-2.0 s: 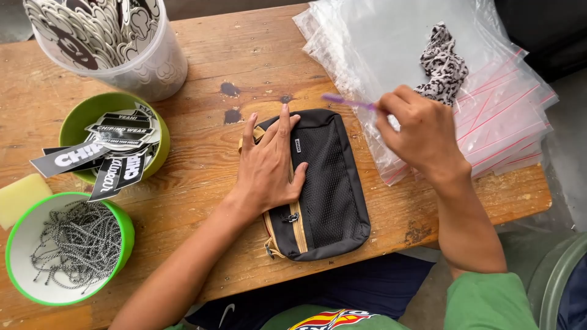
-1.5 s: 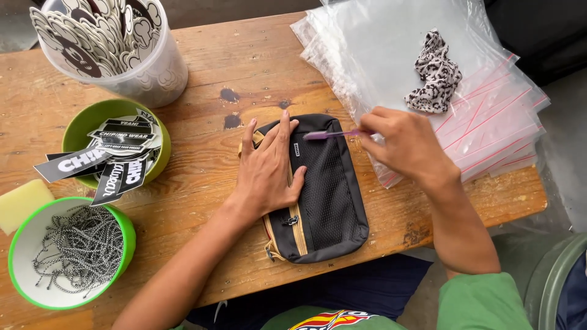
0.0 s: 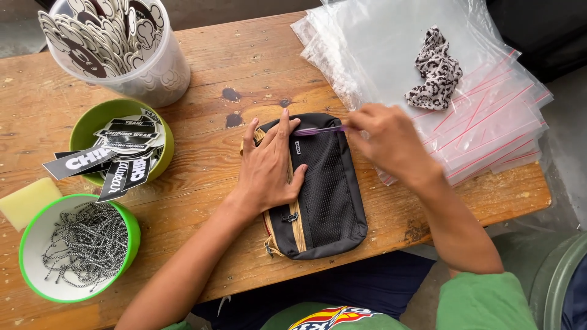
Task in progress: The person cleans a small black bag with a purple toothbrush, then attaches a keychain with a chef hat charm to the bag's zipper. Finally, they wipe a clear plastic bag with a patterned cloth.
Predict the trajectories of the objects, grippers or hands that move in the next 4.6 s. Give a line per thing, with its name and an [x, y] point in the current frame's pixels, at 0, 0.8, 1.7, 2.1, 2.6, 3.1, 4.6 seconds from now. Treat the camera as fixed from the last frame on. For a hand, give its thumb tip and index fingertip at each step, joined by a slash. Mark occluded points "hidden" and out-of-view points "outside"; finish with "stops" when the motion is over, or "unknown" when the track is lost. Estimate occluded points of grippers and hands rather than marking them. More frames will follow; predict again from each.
purple toothbrush: [345, 128] [336, 131] [364, 115] [376, 104] [375, 128] [376, 189] [387, 250]
left hand: [301, 169]/[289, 113] [302, 170]/[284, 107] [303, 168]/[303, 127] [303, 168]/[303, 128] [318, 164]/[302, 129] [330, 181]/[303, 129] [348, 184]/[357, 132]
right hand: [344, 132]/[347, 130] [337, 134]/[338, 135] [363, 114]/[365, 118] [378, 106]/[383, 109] [374, 127]/[380, 130] [380, 206]/[383, 201] [398, 278]/[393, 254]

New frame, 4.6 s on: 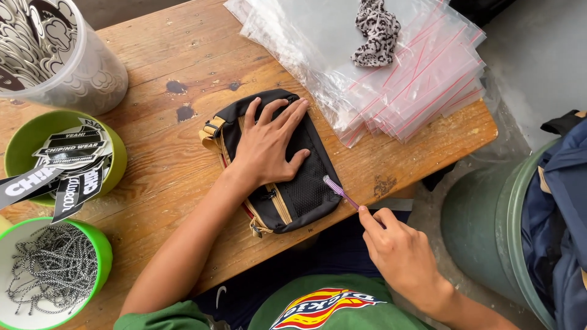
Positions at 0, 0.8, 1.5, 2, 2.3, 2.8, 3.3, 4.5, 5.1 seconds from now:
small black bag with tan zippers: [278, 162] [278, 162] [279, 162] [277, 156] [275, 154] [277, 156] [280, 159] [265, 160] [270, 161]
purple toothbrush: [358, 207] [324, 138] [375, 202] [347, 191] [329, 196] [370, 168] [390, 151] [291, 191] [284, 132]
left hand: [308, 153]/[307, 100] [306, 161]/[296, 89] [311, 156]/[300, 93] [299, 223]/[292, 178] [298, 225]/[293, 176] [298, 224]/[294, 176] [302, 224]/[294, 176] [231, 169]/[229, 125] [248, 200]/[226, 128]
right hand: [371, 230]/[363, 209] [326, 151]/[317, 132] [388, 212]/[380, 205] [354, 185]/[349, 189] [337, 192]/[332, 197] [377, 164]/[370, 175] [406, 149]/[387, 151] [304, 190]/[297, 191] [291, 131]/[282, 134]

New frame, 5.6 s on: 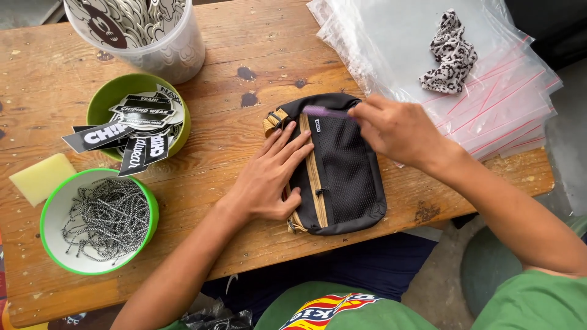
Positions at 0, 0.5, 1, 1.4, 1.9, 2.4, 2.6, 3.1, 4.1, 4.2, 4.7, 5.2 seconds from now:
small black bag with tan zippers: [330, 164] [330, 163] [330, 166] [332, 166] [335, 166] [326, 158] [329, 125] [310, 148] [315, 145] stops
purple toothbrush: [354, 116] [379, 142] [367, 133] [381, 156] [417, 193] [375, 164] [391, 93] [371, 69] [381, 86] [366, 99] [359, 93] [327, 105]
left hand: [297, 194]/[314, 145] [300, 182]/[314, 146] [312, 187]/[320, 152] [315, 187]/[321, 151] [317, 187]/[325, 150] [298, 168]/[313, 142] [248, 148]/[303, 129] [279, 160]/[264, 156] [296, 168]/[306, 140] stops
right hand: [360, 121]/[354, 120] [389, 148]/[378, 150] [372, 141]/[363, 137] [387, 162]/[381, 163] [422, 206]/[416, 192] [374, 164]/[368, 158] [387, 98]/[393, 103] [366, 75]/[373, 77] [376, 86]/[382, 86] [369, 101]/[369, 98] [361, 95]/[364, 97] [329, 109]/[332, 106]

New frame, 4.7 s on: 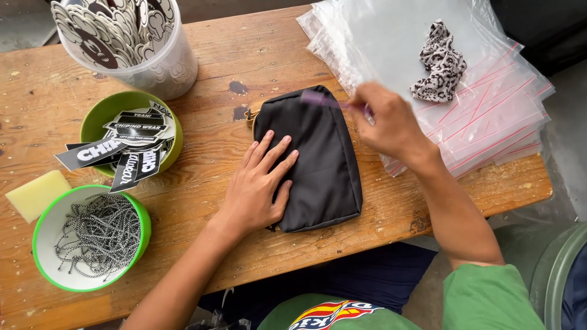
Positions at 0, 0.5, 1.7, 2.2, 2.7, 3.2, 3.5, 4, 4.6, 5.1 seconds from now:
purple toothbrush: [349, 105] [318, 117] [348, 107] [334, 108] [314, 171] [315, 182] [312, 205] [320, 176] [312, 195] [333, 217]
left hand: [288, 182]/[298, 154] [289, 184]/[299, 155] [290, 186]/[301, 155] [291, 185]/[299, 150] [256, 150]/[265, 133] [268, 157]/[275, 142] [268, 159]/[276, 149] [259, 160]/[275, 146] [264, 161]/[277, 140] [300, 188]/[312, 162]
right hand: [350, 108]/[354, 109] [319, 122]/[323, 118] [348, 110]/[350, 114] [338, 112]/[341, 111] [322, 172]/[319, 168] [323, 185]/[319, 181] [321, 206]/[316, 204] [330, 176]/[323, 175] [321, 197]/[310, 196] [336, 218]/[338, 218]

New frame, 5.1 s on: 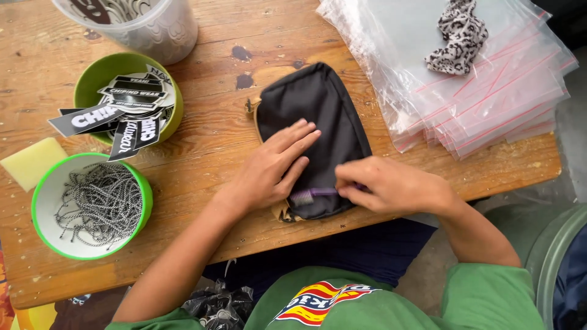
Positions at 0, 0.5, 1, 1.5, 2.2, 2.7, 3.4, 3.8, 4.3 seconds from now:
purple toothbrush: [339, 191] [347, 209] [356, 206] [371, 198] [394, 193] [400, 151] [365, 107] [395, 196] [381, 175]
left hand: [307, 161]/[320, 134] [306, 173]/[321, 139] [302, 171]/[319, 149] [314, 189]/[324, 150] [308, 188]/[332, 159] [309, 188]/[332, 154] [305, 182]/[315, 128] [305, 187]/[318, 130] [305, 189]/[324, 135]
right hand: [342, 192]/[345, 192] [351, 209]/[355, 212] [362, 211]/[362, 208] [374, 201]/[380, 201] [398, 194]/[396, 198] [399, 156]/[401, 161] [366, 113]/[365, 114] [400, 200]/[401, 200] [380, 179]/[378, 173]

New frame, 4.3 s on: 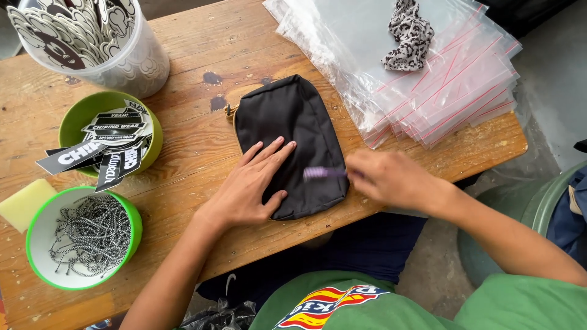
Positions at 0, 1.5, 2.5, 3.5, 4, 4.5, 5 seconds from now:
small black bag with tan zippers: [291, 148] [286, 160] [276, 152] [283, 160] [274, 155] [270, 160] [271, 168]
purple toothbrush: [353, 173] [320, 163] [317, 94] [454, 151] [448, 147] stops
left hand: [283, 196]/[293, 143] [231, 150]/[237, 127] [286, 199]/[293, 185] [338, 187]/[342, 187] [334, 184]/[331, 184] [328, 184]/[326, 182] [323, 184]/[324, 180]
right hand: [353, 178]/[350, 172] [313, 183]/[321, 170] [312, 138]/[321, 124] [455, 150]/[460, 145] [359, 191]/[360, 177] [339, 192]/[344, 185] [335, 182]/[340, 184]

